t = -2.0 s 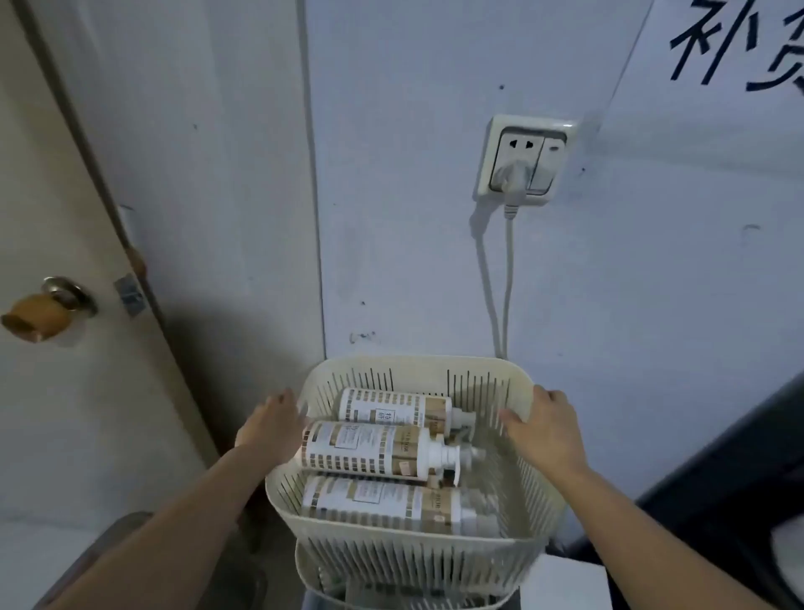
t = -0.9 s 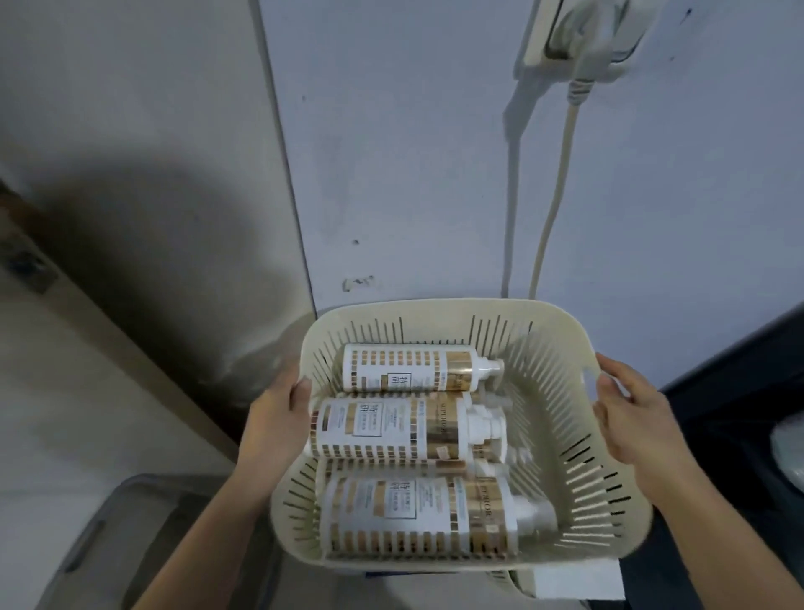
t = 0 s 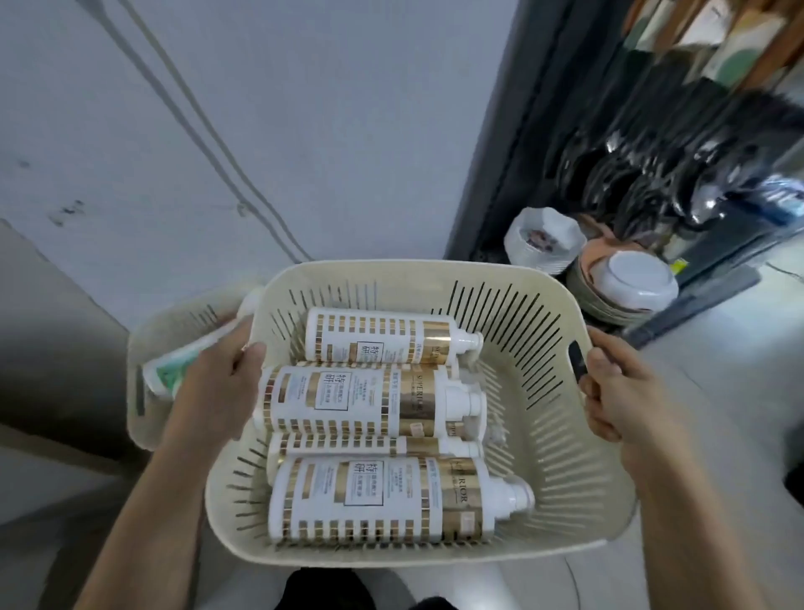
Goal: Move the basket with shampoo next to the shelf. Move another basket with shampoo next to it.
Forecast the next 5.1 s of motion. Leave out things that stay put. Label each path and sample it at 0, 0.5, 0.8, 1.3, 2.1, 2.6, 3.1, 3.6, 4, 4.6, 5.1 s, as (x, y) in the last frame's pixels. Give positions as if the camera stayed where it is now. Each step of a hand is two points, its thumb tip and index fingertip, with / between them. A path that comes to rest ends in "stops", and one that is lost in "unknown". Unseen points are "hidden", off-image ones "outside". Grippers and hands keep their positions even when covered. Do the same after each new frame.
cream slotted basket of gold shampoo bottles: (421, 413) (787, 586) outside outside outside outside outside outside outside outside outside
white and gold pump shampoo bottle: (364, 401) (632, 504) (751, 512) outside outside outside outside outside outside outside outside
white and gold pump shampoo bottle: (389, 499) outside outside outside outside outside outside outside outside outside outside
white and gold pump shampoo bottle: (386, 338) (689, 456) outside outside outside outside outside outside outside outside outside
white and gold pump shampoo bottle: (367, 448) (658, 570) (777, 565) outside outside outside outside outside outside outside hidden
left hand: (258, 343)/(277, 326) (570, 408)/(617, 402) (709, 403)/(792, 406) outside outside outside outside outside outside outside outside
right hand: (597, 347)/(574, 327) outside outside outside outside outside outside outside outside outside outside

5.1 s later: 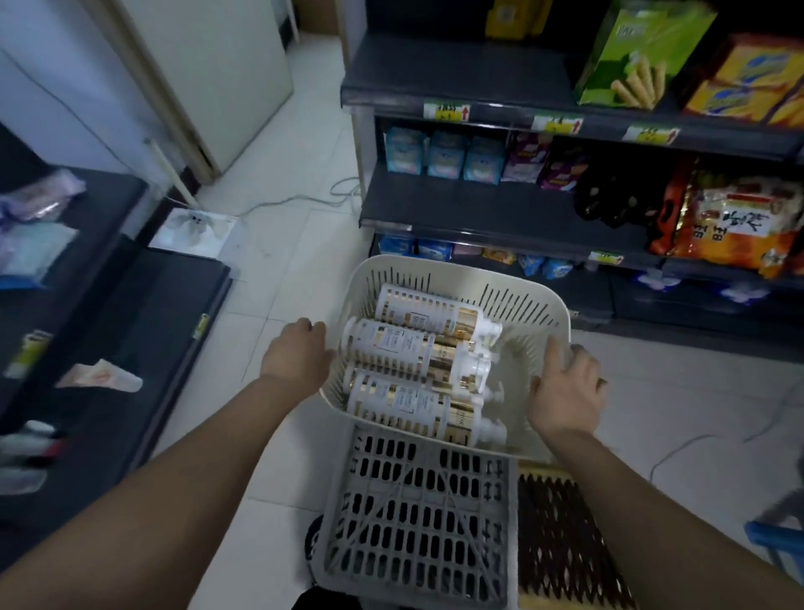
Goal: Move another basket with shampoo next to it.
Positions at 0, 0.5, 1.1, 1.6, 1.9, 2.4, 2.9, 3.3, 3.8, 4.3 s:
left hand: (332, 344)/(316, 337) (72, 595)/(52, 557) unknown
right hand: (539, 382)/(553, 344) (296, 475)/(292, 421) outside unknown

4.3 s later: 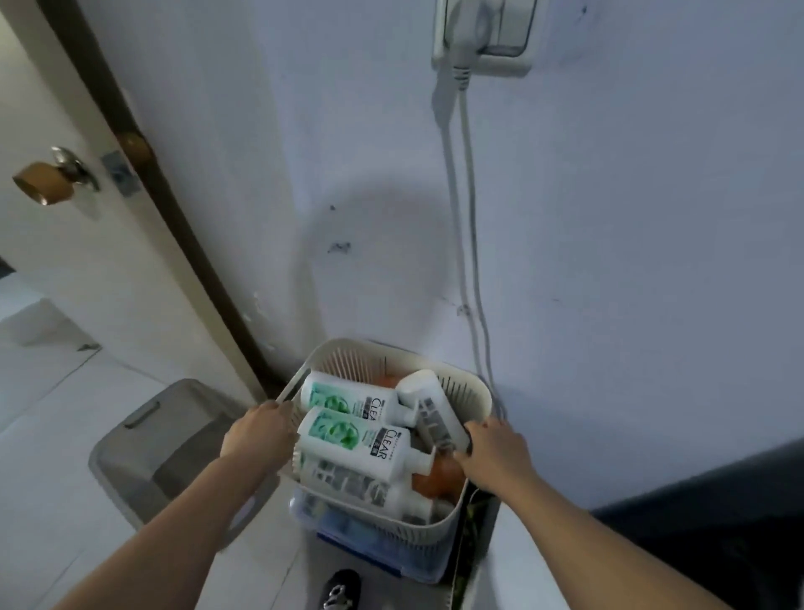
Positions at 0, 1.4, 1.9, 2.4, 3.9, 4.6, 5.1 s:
cream slotted basket of Clear shampoo bottles: (383, 440) (383, 460) (443, 595) outside hidden hidden hidden
left hand: (296, 426)/(294, 409) (306, 369)/(311, 382) (372, 446)/(378, 460) outside unknown
right hand: (454, 448)/(466, 432) (507, 468)/(481, 476) outside unknown

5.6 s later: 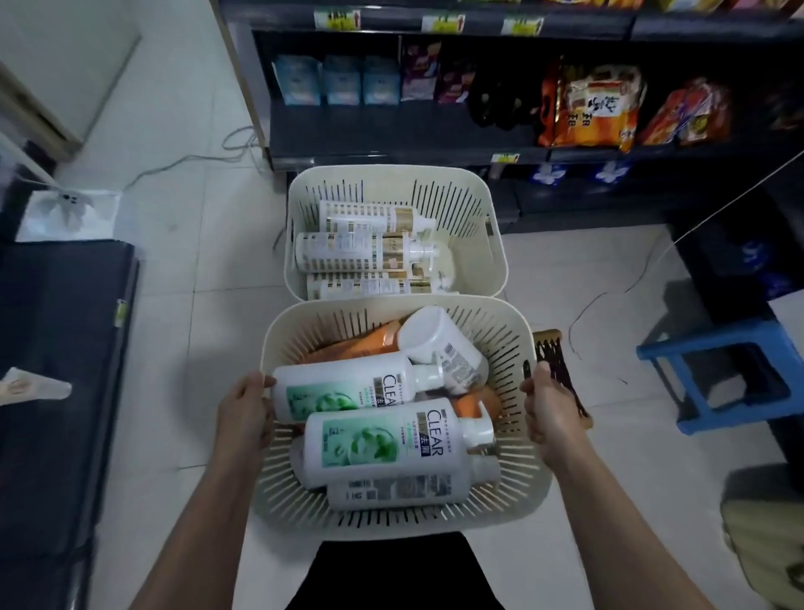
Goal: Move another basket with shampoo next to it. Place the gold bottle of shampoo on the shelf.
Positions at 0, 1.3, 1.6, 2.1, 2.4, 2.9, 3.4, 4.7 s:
cream slotted basket of Clear shampoo bottles: (402, 415) (418, 403) (418, 403) (418, 403) (418, 403) (418, 403) (418, 403) hidden
white and gold pump shampoo bottle: (362, 250) (362, 250) (362, 250) (362, 250) (362, 250) (363, 253) (348, 242) (129, 50)
white and gold pump shampoo bottle: (371, 288) (371, 288) (371, 288) (371, 288) (371, 288) (363, 302) (359, 292) (189, 61)
left hand: (256, 376)/(277, 384) (311, 289)/(304, 273) (313, 260)/(316, 246) (309, 260)/(331, 241) (335, 254)/(350, 235) (370, 258)/(386, 235) (360, 254)/(369, 243) (131, 31)/(165, 41)
right hand: (541, 363)/(519, 387) (418, 295)/(427, 280) (368, 285)/(384, 295) (362, 285)/(385, 274) (395, 260)/(432, 267) (418, 264)/(467, 290) (387, 248)/(401, 292) (174, 23)/(214, 26)

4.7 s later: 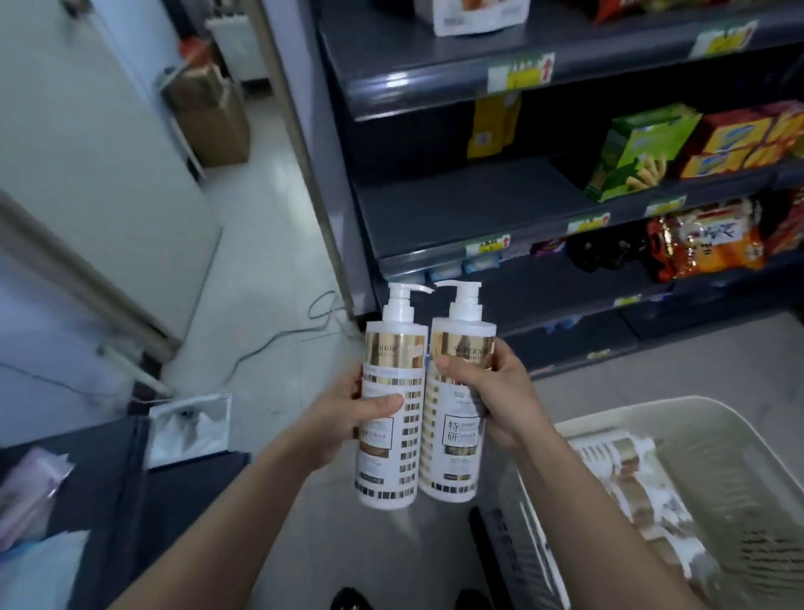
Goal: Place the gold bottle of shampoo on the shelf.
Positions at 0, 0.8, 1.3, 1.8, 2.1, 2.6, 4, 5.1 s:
white and gold pump shampoo bottle: (391, 409) outside outside outside outside outside outside outside
white and gold pump shampoo bottle: (455, 405) (30, 308) outside outside outside outside outside outside
left hand: (409, 404)/(406, 372) outside outside outside outside outside outside outside
right hand: (436, 369)/(456, 345) outside outside outside outside outside outside outside

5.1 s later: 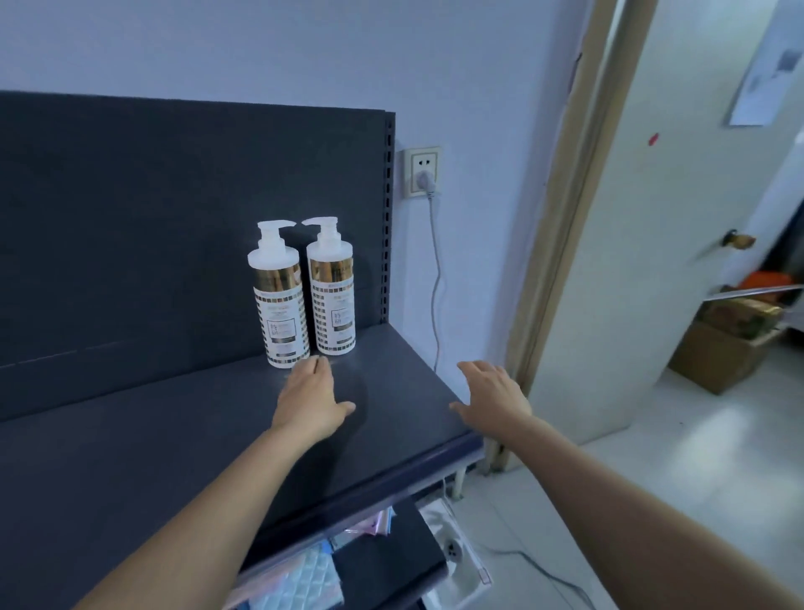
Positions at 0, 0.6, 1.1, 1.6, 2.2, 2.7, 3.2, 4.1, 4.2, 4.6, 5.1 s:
left hand: (355, 399)/(328, 372) (511, 524)/(519, 446) outside unknown
right hand: (451, 399)/(463, 368) (619, 580)/(648, 535) outside unknown

